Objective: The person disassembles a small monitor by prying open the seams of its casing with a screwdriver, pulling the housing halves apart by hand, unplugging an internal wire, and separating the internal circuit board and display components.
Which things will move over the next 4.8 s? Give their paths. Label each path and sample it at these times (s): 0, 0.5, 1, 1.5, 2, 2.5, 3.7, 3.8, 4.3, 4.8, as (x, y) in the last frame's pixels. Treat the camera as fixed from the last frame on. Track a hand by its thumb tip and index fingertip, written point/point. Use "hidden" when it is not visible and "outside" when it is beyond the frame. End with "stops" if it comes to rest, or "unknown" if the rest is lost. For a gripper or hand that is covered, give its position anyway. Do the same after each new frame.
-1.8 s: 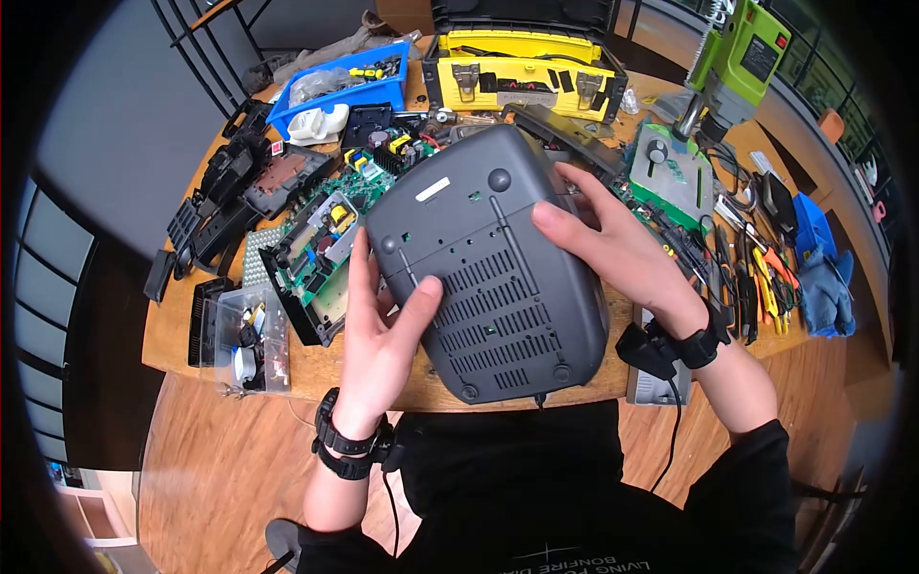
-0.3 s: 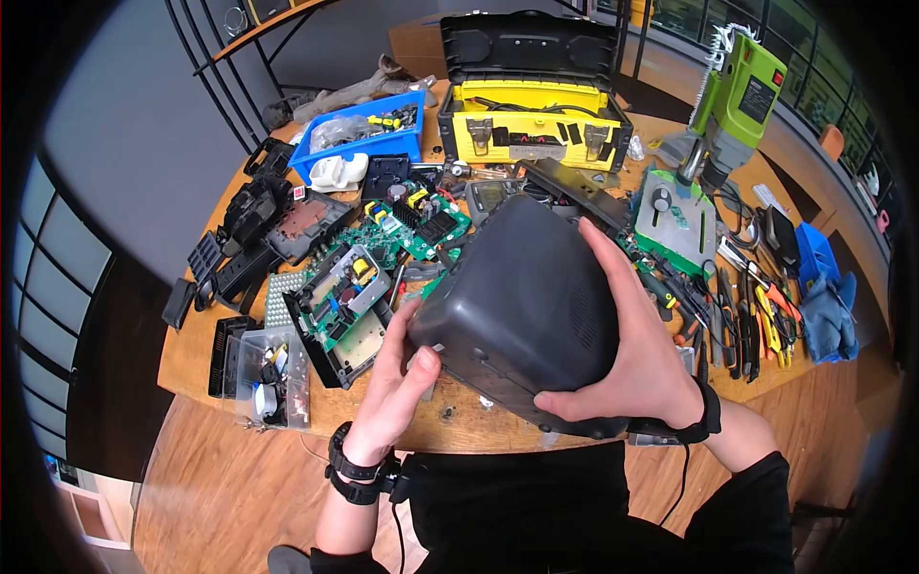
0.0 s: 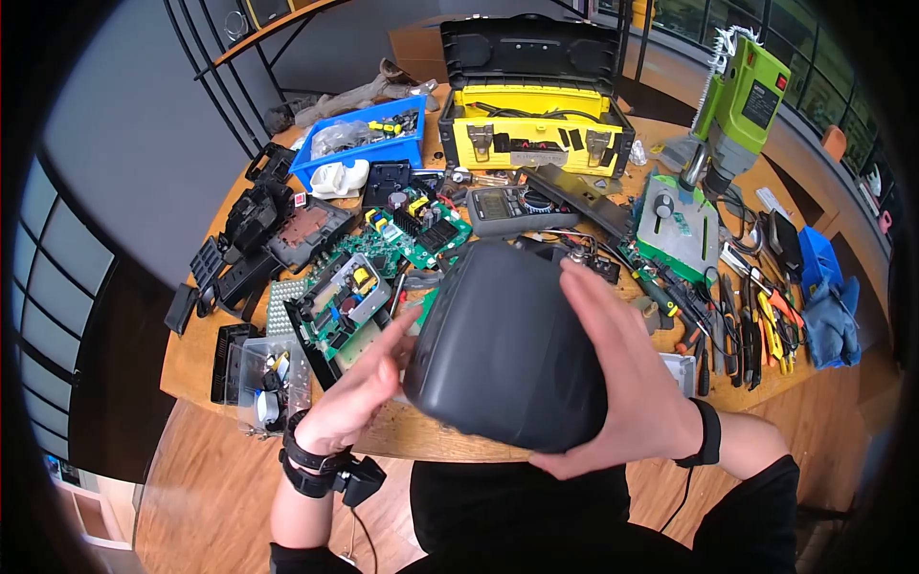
small dark grey portable monitor: (505, 349) (519, 376) (503, 388) (491, 376) (485, 365) (493, 367) stops
left hand: (388, 361)/(420, 309) (436, 414)/(441, 328) (427, 434)/(429, 350) (463, 456)/(474, 306) (449, 454)/(458, 305) (456, 455)/(464, 307) (460, 454)/(468, 297) (462, 459)/(464, 305) (440, 440)/(469, 288) (437, 439)/(466, 289)
right hand: (549, 446)/(565, 279) (558, 473)/(559, 323) (545, 462)/(519, 316) (535, 455)/(494, 310) (545, 451)/(483, 312) (558, 453)/(500, 317) (553, 459)/(504, 328) (549, 457)/(503, 329) (552, 442)/(510, 308) (555, 443)/(508, 309)

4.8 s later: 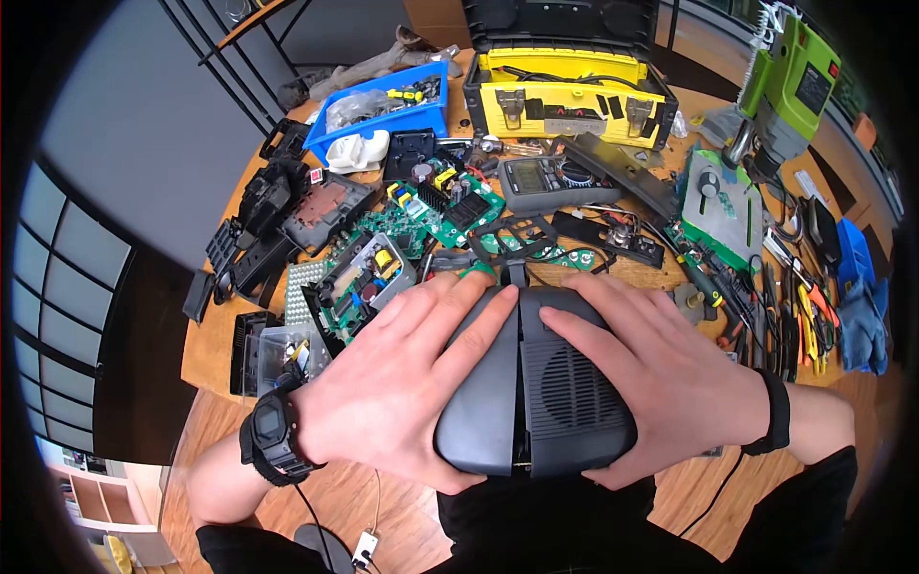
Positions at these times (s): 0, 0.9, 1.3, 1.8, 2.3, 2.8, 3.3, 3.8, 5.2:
small dark grey portable monitor: (540, 382) (557, 357) (565, 364) (563, 350) (569, 343) (571, 354) (580, 373) (594, 378) (583, 341)
left hand: (469, 455)/(506, 289) (470, 455)/(428, 273) (472, 455)/(442, 269) (472, 429)/(447, 247) (478, 422)/(446, 239) (486, 422)/(454, 249) (467, 376)/(491, 329) (476, 358)/(514, 358) (511, 423)/(560, 304)
right hand: (597, 462)/(556, 315) (639, 460)/(660, 284) (660, 445)/(659, 292) (669, 415)/(651, 266) (677, 389)/(647, 249) (682, 389)/(648, 263) (679, 457)/(744, 268) (670, 455)/(704, 288) (685, 290)/(665, 242)

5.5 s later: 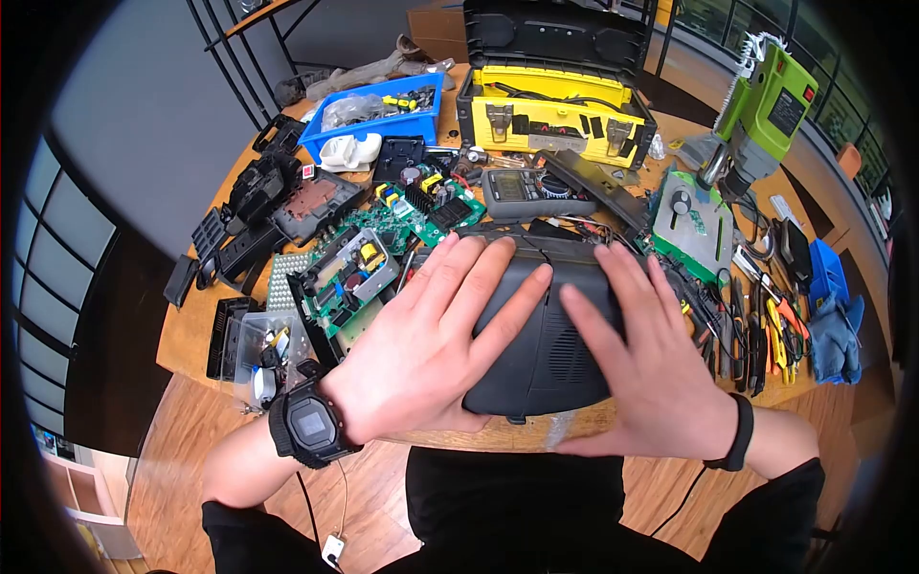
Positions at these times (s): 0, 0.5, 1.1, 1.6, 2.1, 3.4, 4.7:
small dark grey portable monitor: (557, 323) (545, 311) (536, 303) (535, 303) (531, 293) (536, 280) (534, 281)
left hand: (484, 395)/(536, 275) (482, 380)/(520, 250) (474, 369)/(504, 230) (465, 371)/(506, 230) (464, 366)/(501, 222) (478, 358)/(520, 204) (473, 357)/(512, 217)
right hand: (584, 433)/(567, 291) (547, 395)/(536, 252) (561, 384)/(520, 259) (569, 382)/(521, 267) (560, 373)/(524, 253) (540, 359)/(537, 231) unknown

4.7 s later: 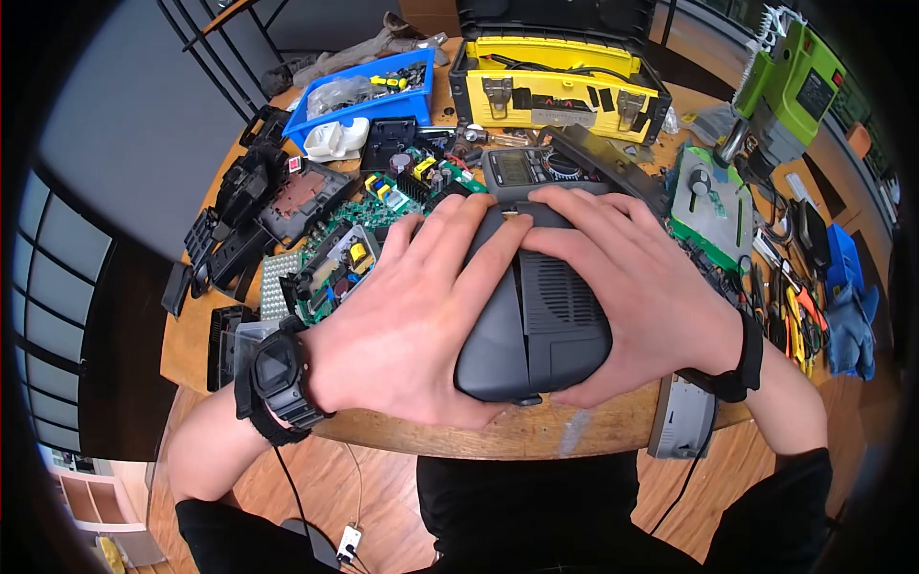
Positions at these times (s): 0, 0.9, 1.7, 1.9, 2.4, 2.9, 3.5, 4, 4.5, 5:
small dark grey portable monitor: (546, 296) (526, 301) (542, 293) (545, 293) (541, 293) (546, 296) (531, 282) (544, 287) (558, 291) (548, 293)
left hand: (476, 381)/(517, 219) (478, 377)/(509, 215) (484, 382)/(492, 211) (484, 380)/(499, 213) (490, 387)/(497, 216) (500, 382)/(492, 207) (501, 385)/(500, 213) (504, 387)/(506, 211) (510, 391)/(516, 215) (500, 389)/(512, 223)

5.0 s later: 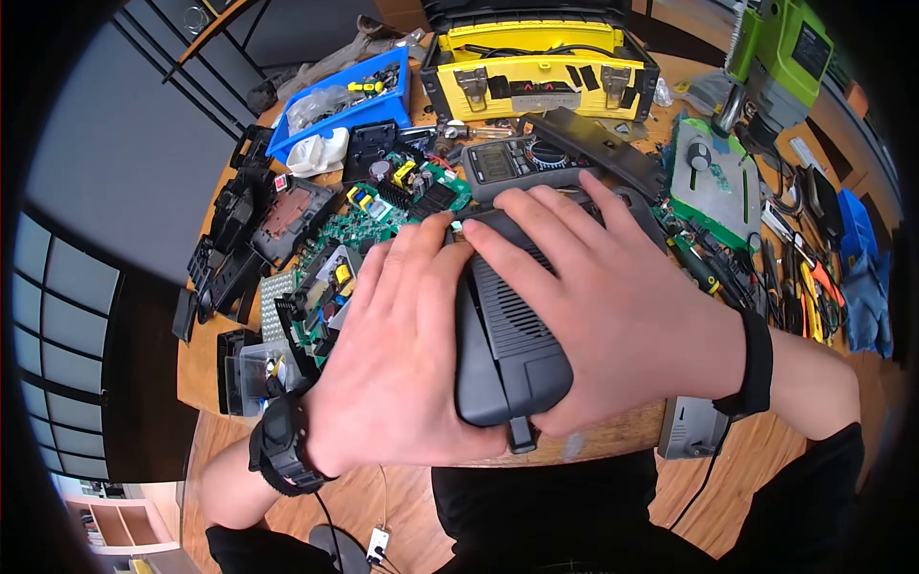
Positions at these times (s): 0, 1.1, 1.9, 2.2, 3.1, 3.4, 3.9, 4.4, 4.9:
small dark grey portable monitor: (520, 309) (521, 313) (526, 342) (522, 331) (512, 340) (524, 326) (526, 349) (529, 363) (516, 364)
left hand: (480, 409)/(468, 237) (488, 420)/(472, 260) (492, 437)/(479, 310) (491, 434)/(476, 282) (481, 424)/(363, 288) (490, 428)/(371, 285) (492, 445)/(395, 273) (432, 372)/(448, 318) (420, 356)/(463, 346)
right hand: (548, 390)/(494, 232) (537, 420)/(497, 253) unknown

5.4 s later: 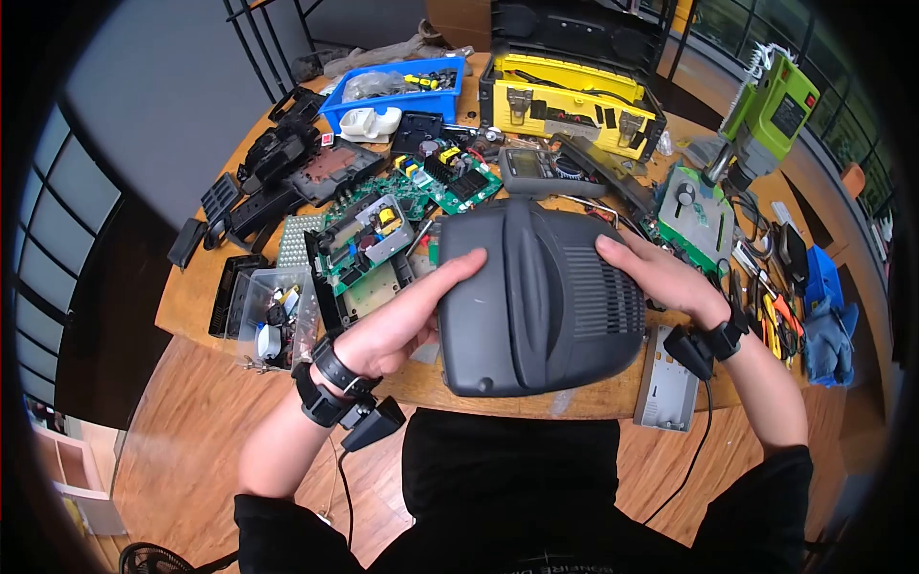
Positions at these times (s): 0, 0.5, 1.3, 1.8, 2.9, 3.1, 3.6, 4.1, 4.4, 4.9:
small dark grey portable monitor: (540, 297) (557, 288) (554, 294) (540, 285) (549, 279) (554, 280) (555, 265) (552, 260) (555, 256) (558, 252)
left hand: (485, 255)/(493, 276) (394, 278)/(455, 280) (413, 293)/(471, 300) (405, 276)/(480, 290) (466, 351)/(460, 299) (462, 349)/(457, 299) (461, 338)/(471, 300) (487, 343)/(468, 288) (513, 357)/(457, 191) (521, 348)/(550, 197)
right hand: (599, 239)/(607, 241) (638, 218)/(616, 232) (634, 219)/(613, 240) (614, 218)/(596, 230) (606, 204)/(591, 228) (606, 201)/(591, 234) (603, 362)/(605, 241) (585, 355)/(575, 228) (586, 354)/(562, 230) (577, 343)/(560, 218)

